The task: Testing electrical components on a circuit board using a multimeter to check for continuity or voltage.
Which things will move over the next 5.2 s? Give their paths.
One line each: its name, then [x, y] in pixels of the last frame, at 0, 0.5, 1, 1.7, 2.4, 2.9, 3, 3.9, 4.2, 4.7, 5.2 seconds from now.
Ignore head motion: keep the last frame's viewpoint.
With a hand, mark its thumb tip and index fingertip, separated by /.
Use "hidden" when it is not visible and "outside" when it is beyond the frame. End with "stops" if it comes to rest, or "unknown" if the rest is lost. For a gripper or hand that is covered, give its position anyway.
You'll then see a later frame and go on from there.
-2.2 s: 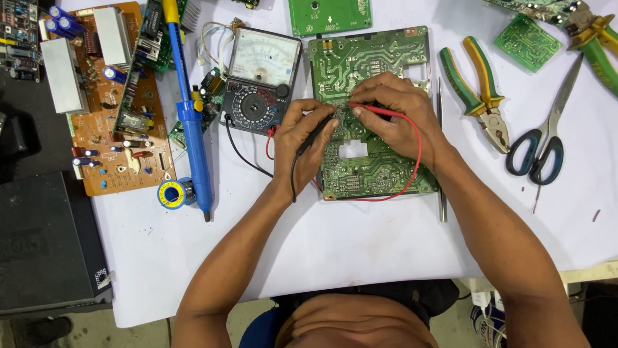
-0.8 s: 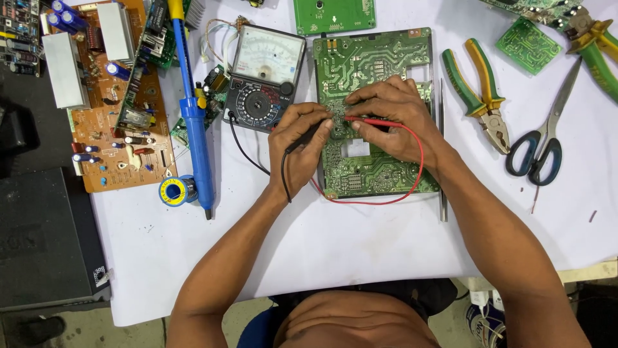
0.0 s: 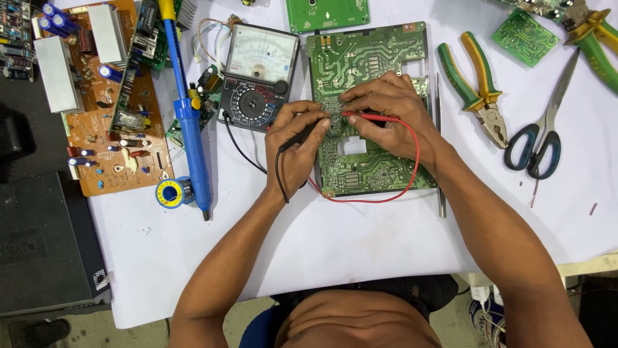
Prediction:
red multimeter probe: [370, 117] [368, 121] [374, 126] [374, 124] [364, 118] [360, 114] [359, 116] [358, 114] [354, 115] [356, 117] [363, 118]
right hand: [349, 118]/[346, 112] [352, 122]/[347, 116] [353, 127]/[350, 122] [351, 126]/[347, 117] [344, 120]/[341, 111] [339, 115]/[335, 107] [339, 119]/[337, 111] [339, 116]/[335, 106] [338, 114]/[333, 104] [337, 118]/[334, 110] [341, 118]/[339, 108]

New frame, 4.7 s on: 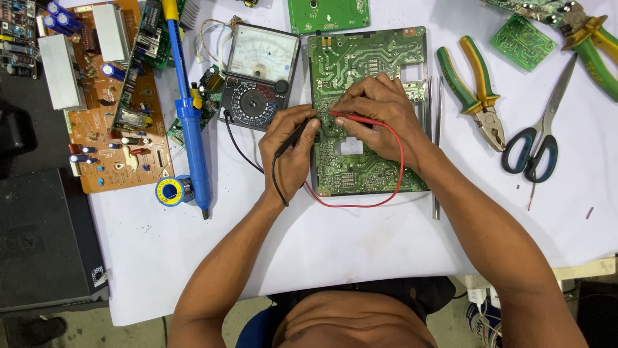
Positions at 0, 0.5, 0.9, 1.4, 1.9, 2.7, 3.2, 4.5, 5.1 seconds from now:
black multimeter probe: [292, 138] [292, 138] [299, 139] [301, 137] [300, 137] [305, 130] [306, 128] [294, 145] [286, 149]
red multimeter probe: [354, 118] [361, 119] [364, 127] [364, 122] [362, 120] [360, 115] [368, 113] [366, 136] [363, 140]
left hand: [315, 119]/[316, 113] [318, 118]/[317, 112] [323, 123]/[322, 115] [325, 123]/[324, 113] [326, 123]/[322, 113] [327, 115]/[326, 103] [328, 113]/[327, 102] [323, 132]/[323, 123] [321, 146]/[323, 139]
right hand: [336, 119]/[333, 111] [339, 119]/[338, 110] [345, 127]/[343, 117] [346, 120]/[342, 113] [343, 117]/[342, 109] [343, 111]/[340, 104] [348, 110]/[344, 102] [345, 131]/[340, 123] [341, 134]/[338, 130]

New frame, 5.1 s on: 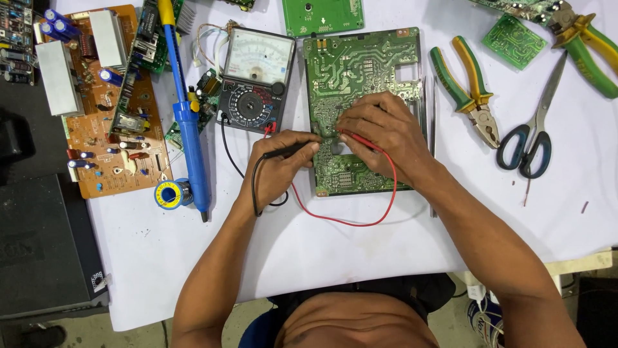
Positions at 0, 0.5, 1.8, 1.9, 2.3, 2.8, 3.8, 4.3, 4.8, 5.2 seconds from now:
black multimeter probe: [285, 150] [275, 144] [274, 145] [276, 145] [275, 144] [277, 146] [279, 146] [275, 146] [278, 149] [276, 162]
red multimeter probe: [361, 140] [357, 165] [363, 166] [359, 167] [360, 160] [359, 160] [358, 160] [355, 166] [354, 171] [357, 174]
left hand: [320, 147]/[321, 140] [313, 146]/[316, 143] [313, 150]/[316, 147] [314, 150]/[317, 147] [315, 148]/[318, 146] [316, 147]/[319, 143] [317, 143]/[320, 138] [314, 151]/[317, 147] [318, 155]/[320, 150] [314, 164]/[317, 156]
right hand: [339, 134]/[337, 130] [335, 161]/[331, 156] [336, 168]/[332, 163] [334, 166]/[329, 161] [338, 162]/[333, 158] [336, 158]/[330, 152] [334, 155]/[328, 147] [334, 164]/[330, 158] [333, 169]/[329, 160] [335, 171]/[334, 165]

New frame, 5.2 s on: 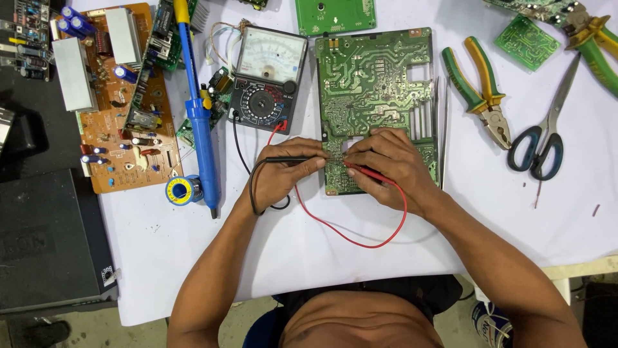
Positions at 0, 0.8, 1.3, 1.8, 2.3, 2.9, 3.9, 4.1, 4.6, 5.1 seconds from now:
left hand: [325, 163]/[328, 155] [325, 170]/[328, 159] [323, 167]/[326, 157] [323, 164]/[326, 156] [321, 164]/[324, 156] [321, 162]/[324, 156] [322, 155]/[326, 150] [320, 150]/[325, 145] stops
right hand: [347, 170]/[346, 164] [344, 173]/[343, 167] [343, 172]/[339, 166] [344, 169]/[340, 165] [341, 171]/[339, 164] [342, 169]/[340, 161] [340, 166]/[337, 160] [342, 159]/[339, 152] [339, 166]/[336, 160] [341, 159]/[339, 153]

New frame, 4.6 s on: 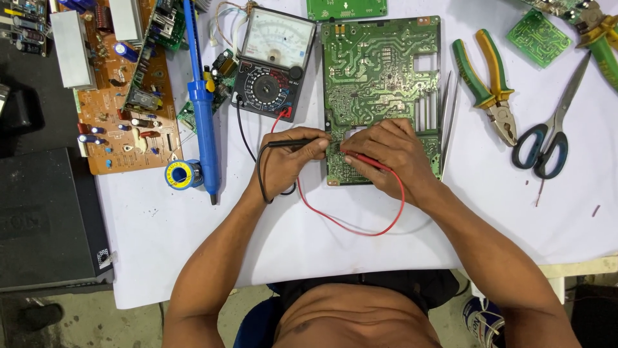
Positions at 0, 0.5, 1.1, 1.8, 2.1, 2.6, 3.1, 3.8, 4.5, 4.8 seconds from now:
black multimeter probe: [291, 142] [289, 141] [292, 143] [291, 147] [291, 146] [294, 150] [291, 149] [294, 151] stops
red multimeter probe: [367, 160] [369, 154] [372, 153] [374, 159] [371, 162] [374, 165] [376, 163] [374, 165] [376, 176] [377, 175]
left hand: [331, 142]/[331, 135] [329, 137]/[330, 132] [329, 138]/[331, 133] [328, 149]/[331, 144] [329, 148]/[330, 142] [331, 154]/[333, 146] [329, 152]/[332, 144] [330, 157]/[332, 149] [328, 169]/[332, 159] [325, 168]/[330, 160]
right hand: [344, 155]/[341, 149] [346, 148]/[344, 142] [347, 147]/[345, 139] [350, 153]/[346, 148] [347, 154]/[345, 149] [349, 158]/[348, 152] [351, 158]/[349, 154] [349, 163]/[347, 156] [350, 174]/[346, 167] [350, 176]/[346, 168]

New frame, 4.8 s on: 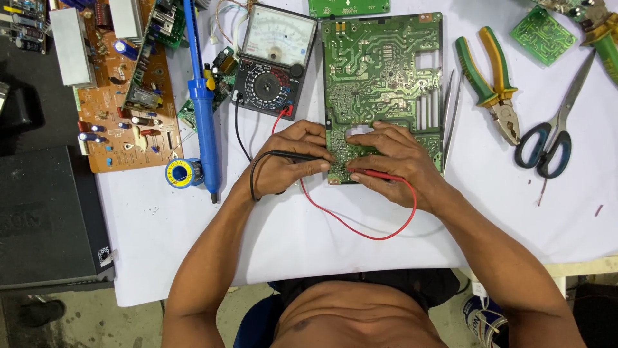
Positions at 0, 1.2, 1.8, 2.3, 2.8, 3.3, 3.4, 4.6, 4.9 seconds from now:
black multimeter probe: [295, 155] [292, 145] [289, 143] [289, 145] [292, 146] [288, 143] [288, 142] [287, 145] [291, 146]
red multimeter probe: [378, 174] [372, 168] [374, 163] [372, 161] [370, 162] [368, 154] [367, 153] [370, 162] [372, 161]
left hand: [326, 167]/[331, 159] [329, 148]/[332, 142] [328, 145]/[332, 141] [327, 146]/[330, 141] [329, 150]/[332, 144] [327, 142]/[331, 137] [326, 141]/[331, 136] [327, 146]/[330, 140] [328, 149]/[330, 143]
right hand: [350, 175]/[347, 167] [348, 162]/[346, 154] [350, 159]/[346, 153] [349, 156]/[345, 148] [347, 155]/[346, 149] [348, 148]/[345, 137] [347, 146]/[344, 137] [347, 157]/[343, 151] [347, 158]/[345, 152]

